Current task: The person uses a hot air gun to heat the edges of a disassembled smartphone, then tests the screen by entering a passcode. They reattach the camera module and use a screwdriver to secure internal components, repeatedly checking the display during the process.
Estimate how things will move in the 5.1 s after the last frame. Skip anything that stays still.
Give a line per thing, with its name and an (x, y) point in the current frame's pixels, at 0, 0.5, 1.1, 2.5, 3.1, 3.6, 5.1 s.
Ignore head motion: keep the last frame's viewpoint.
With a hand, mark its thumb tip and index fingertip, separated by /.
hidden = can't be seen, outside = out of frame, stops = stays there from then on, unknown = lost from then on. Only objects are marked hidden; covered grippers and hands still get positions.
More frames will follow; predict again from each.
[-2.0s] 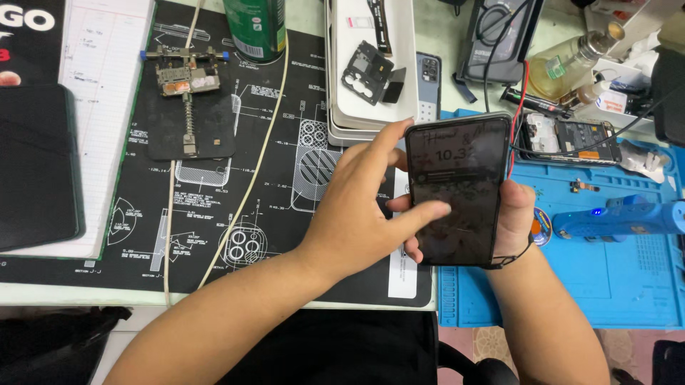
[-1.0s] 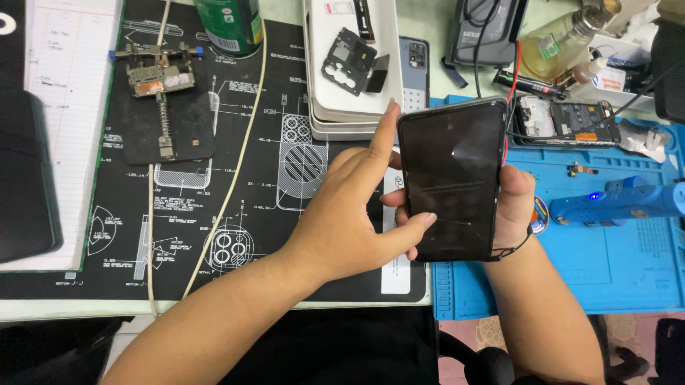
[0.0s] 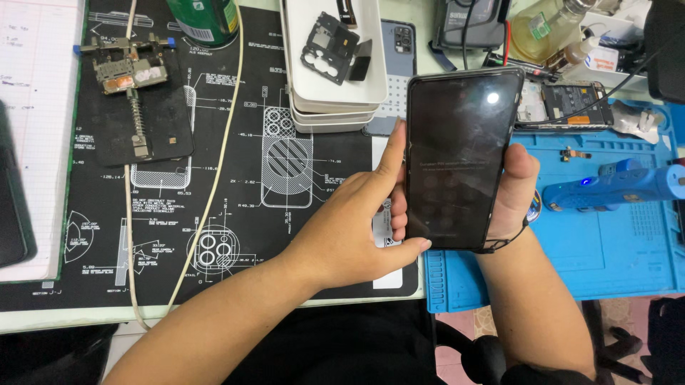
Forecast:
smartphone with open back: (458, 161) (455, 164) (450, 175) (464, 159) (464, 158) (468, 161) (448, 172)
left hand: (422, 250)/(400, 119) (423, 208)/(407, 117) (424, 201)/(396, 102) (445, 251)/(399, 129) (436, 241)/(405, 126) (434, 215)/(413, 125) (444, 212)/(397, 113)
right hand: (529, 154)/(409, 150) (527, 153)/(408, 134) (521, 163)/(398, 142) (530, 147)/(437, 134) (534, 153)/(424, 138) (537, 157)/(431, 135) (512, 164)/(410, 128)

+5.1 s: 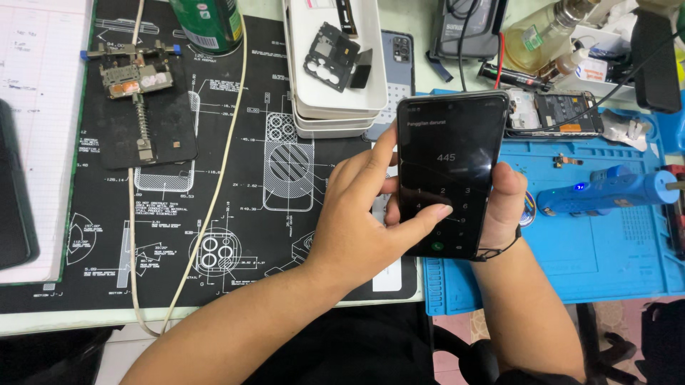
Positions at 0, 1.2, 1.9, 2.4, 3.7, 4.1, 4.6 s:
smartphone with open back: (448, 176) (453, 180) (344, 219) (338, 220) (350, 222) stops
black camera module cover: (334, 58) (334, 58) (334, 58) (334, 58) (332, 51) (342, 202) (319, 221)
left hand: (444, 216)/(399, 118) (427, 207)/(411, 127) (319, 297)/(280, 191) (326, 284)/(287, 198) (323, 274)/(281, 192) (322, 275)/(278, 192) (313, 267)/(285, 200)
right hand: (511, 170)/(411, 133) (516, 178)/(417, 139) (332, 265)/(356, 185) (333, 269)/(339, 182) (338, 33)/(349, 25) (350, 189)/(340, 177) (317, 213)/(303, 201)

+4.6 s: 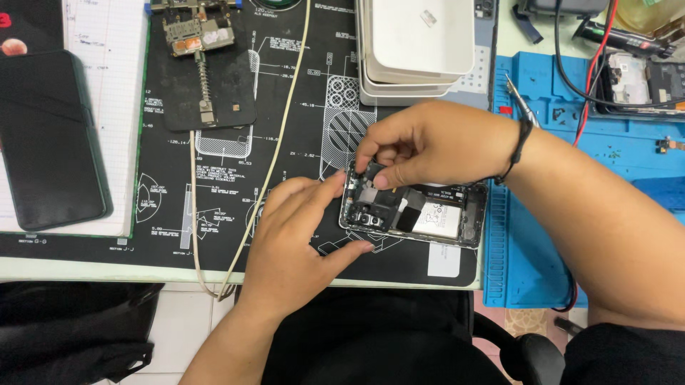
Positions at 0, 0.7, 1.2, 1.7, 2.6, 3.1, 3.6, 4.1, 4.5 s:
left hand: (366, 248)/(342, 175) (363, 234)/(345, 201) (360, 228)/(348, 204) (370, 243)/(349, 201) (373, 246)/(350, 197) (355, 229)/(356, 206) stops
right hand: (375, 190)/(359, 175) (367, 190)/(353, 167) (365, 187)/(349, 165) (370, 186)/(353, 164) (385, 193)/(360, 171) (383, 232)/(365, 171) (391, 246)/(368, 233) (389, 250)/(367, 231) (381, 246)/(364, 227)

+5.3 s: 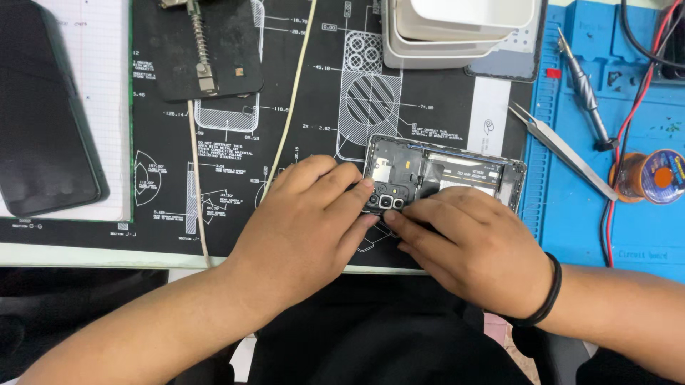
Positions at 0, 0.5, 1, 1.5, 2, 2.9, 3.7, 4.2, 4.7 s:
smartphone with open back: (442, 184) (441, 187) (430, 190) (422, 185) (419, 186) (421, 190) (448, 191) (462, 197) (449, 191)
black camera module cover: (393, 178) (392, 181) (390, 186) (395, 182) (393, 181) (396, 186) (397, 191) stops
precision screwdriver: (585, 91) (585, 91) (585, 91) (585, 91) (585, 91) (585, 91) (585, 91) (587, 92) (533, 207)
left hand: (373, 221)/(370, 185) (374, 237)/(379, 188) (362, 232)/(368, 184) (359, 223)/(365, 177) (363, 232)/(364, 176) (382, 238)/(388, 150) (396, 243)/(384, 163) (399, 253)/(409, 165) (395, 243)/(410, 166)
right hand: (408, 246)/(388, 216) (404, 254)/(388, 220) (391, 262)/(376, 224) (385, 258)/(370, 216) (399, 260)/(389, 219) (417, 238)/(421, 170) (432, 257)/(430, 217) (606, 123)/(621, 104) (577, 232)/(576, 198)

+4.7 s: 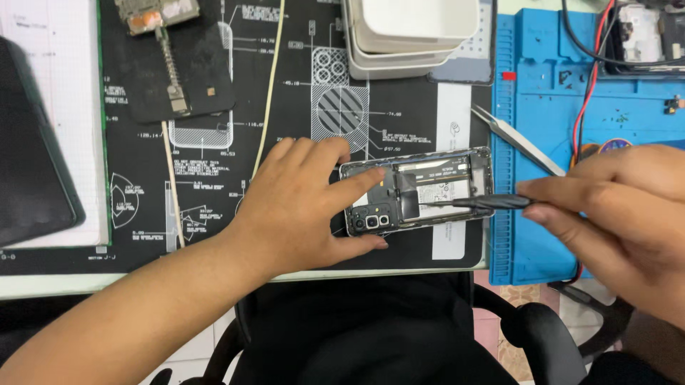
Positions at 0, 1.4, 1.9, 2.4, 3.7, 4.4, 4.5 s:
precision screwdriver: (498, 201) (449, 223) hidden hidden hidden hidden hidden
left hand: (375, 247)/(380, 173) (378, 248)/(380, 176) (377, 247)/(385, 177) (355, 255)/(367, 174) (351, 182)/(352, 158) (350, 185)/(347, 166) (352, 184)/(349, 165)
right hand: (535, 218)/(530, 187) (457, 251)/(458, 231) (455, 258)/(452, 241) (445, 261)/(455, 250) (380, 213)/(403, 197) (376, 219)/(392, 188) (381, 218)/(402, 187)

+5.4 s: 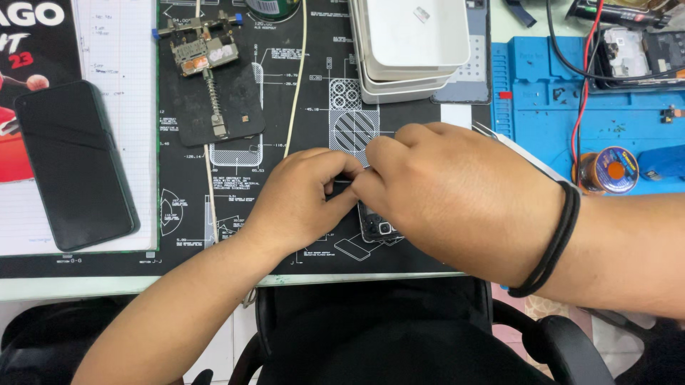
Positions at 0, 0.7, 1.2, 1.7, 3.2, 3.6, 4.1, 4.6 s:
precision screwdriver: hidden hidden (434, 163) (432, 171) (428, 157) (453, 181) (410, 184) hidden
left hand: (361, 195)/(357, 181) (359, 192)/(349, 180) (359, 189)/(360, 175) (373, 199)/(370, 184) (354, 170)/(359, 155) (381, 182)/(374, 153) (384, 182)/(366, 182) (375, 192)/(367, 179)
right hand: (398, 204)/(383, 179) (383, 209)/(383, 176) (443, 180)/(458, 155) (446, 154)/(453, 172) (440, 155)/(442, 153) (476, 191)/(491, 167) (428, 205)/(438, 183) (399, 213)/(420, 187)

